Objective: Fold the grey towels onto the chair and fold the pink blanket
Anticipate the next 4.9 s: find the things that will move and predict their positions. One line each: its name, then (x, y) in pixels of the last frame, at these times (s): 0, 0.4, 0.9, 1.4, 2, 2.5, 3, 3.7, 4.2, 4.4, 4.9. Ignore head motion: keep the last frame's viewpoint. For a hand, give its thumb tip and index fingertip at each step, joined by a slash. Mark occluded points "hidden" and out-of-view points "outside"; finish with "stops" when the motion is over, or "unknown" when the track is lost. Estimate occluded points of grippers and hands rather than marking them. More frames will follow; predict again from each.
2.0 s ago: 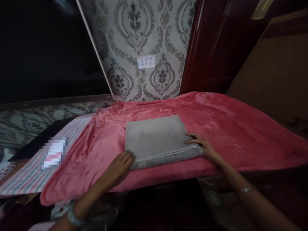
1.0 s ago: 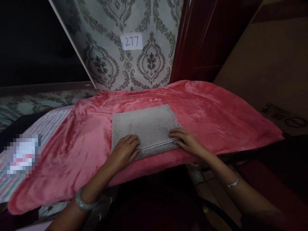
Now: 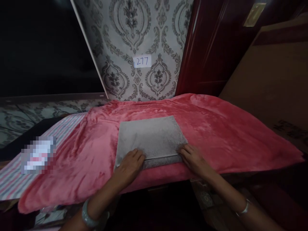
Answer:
left hand: (140, 160)/(144, 162) (143, 162)/(150, 158) (142, 140)/(139, 127) (146, 148)/(143, 134) (137, 152)/(131, 138) (146, 129)/(140, 120) (146, 132)/(141, 123) (137, 128)/(131, 123) (140, 126)/(134, 124) (161, 125)/(160, 120) (147, 131)/(142, 123)
right hand: (182, 153)/(178, 156) (162, 136)/(159, 125) (153, 151)/(150, 138) (156, 135)/(158, 125) (156, 134)/(158, 124) (156, 134)/(158, 124) (158, 123)/(158, 118) (159, 124)/(160, 119) (171, 128)/(169, 120) stops

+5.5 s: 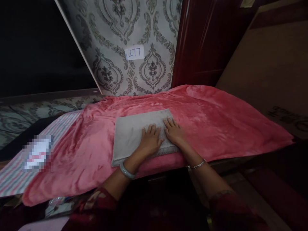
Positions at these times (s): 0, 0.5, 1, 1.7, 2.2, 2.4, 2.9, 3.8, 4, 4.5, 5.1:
left hand: (161, 137)/(158, 127) (138, 151)/(130, 139) (154, 152)/(149, 136) (154, 155)/(156, 140) (154, 156)/(155, 141) (154, 156)/(156, 141) (154, 156)/(158, 144) (137, 150)/(136, 138) (137, 150)/(136, 138) (136, 150)/(136, 138) (138, 145)/(138, 137)
right hand: (165, 127)/(163, 119) (166, 129)/(164, 121) (160, 137)/(157, 127) (168, 130)/(165, 122) (164, 150)/(160, 138) (165, 140)/(161, 136) (155, 121)/(157, 114) (163, 136)/(162, 126) (170, 150)/(165, 139) (149, 132)/(148, 121) (160, 144)/(154, 142)

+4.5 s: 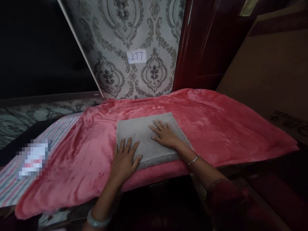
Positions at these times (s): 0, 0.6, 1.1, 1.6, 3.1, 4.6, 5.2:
left hand: (139, 155)/(138, 142) (141, 151)/(140, 142) (156, 163)/(155, 147) (142, 143)/(141, 130) (153, 128)/(149, 118) (138, 156)/(137, 142) (117, 138)/(113, 132)
right hand: (152, 136)/(150, 125) (165, 150)/(158, 147) (162, 142)/(160, 131) (161, 141)/(159, 131) (164, 122)/(162, 115) (164, 149)/(161, 139) (182, 132)/(181, 125)

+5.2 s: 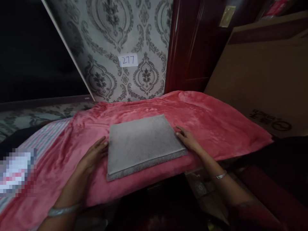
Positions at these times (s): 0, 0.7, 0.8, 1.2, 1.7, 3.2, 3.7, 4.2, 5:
grey folded towel: (143, 143) (139, 137) (136, 136) (135, 139) stops
left hand: (110, 142)/(106, 137) (111, 130)/(106, 118) (109, 130)/(106, 120) (133, 146)/(137, 134) (133, 153)/(143, 147) (143, 142)/(141, 130) (141, 140)/(138, 130) (137, 142)/(136, 132) (124, 150)/(119, 140)
right hand: (175, 133)/(173, 126) (165, 125)/(165, 115) (162, 128)/(162, 118) (166, 135)/(164, 127) (170, 141)/(166, 136) (156, 148)/(149, 143) (143, 138)/(139, 129) (149, 164)/(141, 155) (149, 136)/(147, 127)

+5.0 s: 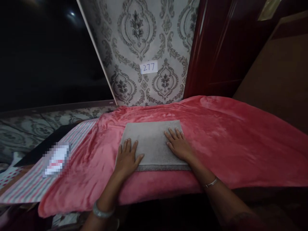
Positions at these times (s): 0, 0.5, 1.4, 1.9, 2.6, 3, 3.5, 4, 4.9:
left hand: (141, 154)/(136, 142) (144, 130)/(141, 122) (146, 134)/(143, 127) (146, 134)/(143, 126) (156, 143)/(155, 132) (160, 150)/(157, 137) (147, 143)/(144, 136) (144, 133)/(138, 127) (138, 146)/(136, 136)
right hand: (167, 142)/(165, 132) (167, 142)/(165, 131) (154, 137)/(153, 128) (164, 160)/(157, 150) (169, 133)/(168, 123) (164, 136)/(166, 127) (164, 136)/(166, 128) (165, 136)/(166, 128) (174, 152)/(171, 142)

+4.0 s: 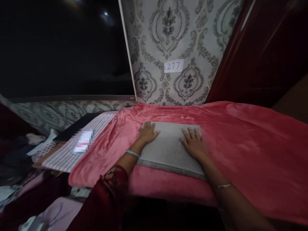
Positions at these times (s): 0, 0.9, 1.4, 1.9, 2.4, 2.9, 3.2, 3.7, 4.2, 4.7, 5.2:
grey folded towel: (170, 146) (170, 146) (168, 147) (170, 144) (171, 147) (171, 147) (171, 147) (171, 147) (168, 145) (175, 129) (172, 147)
left hand: (159, 131)/(154, 124) (153, 142)/(151, 132) (141, 135)/(141, 130) (146, 134)/(140, 125) (147, 142)/(140, 131) (145, 141)/(139, 132) (146, 140)/(138, 132) (140, 149)/(138, 134) (141, 162)/(143, 145) (129, 109)/(131, 113) (151, 126)/(148, 124)
right hand: (182, 138)/(183, 130) (189, 156)/(187, 145) (201, 151)/(204, 141) unknown

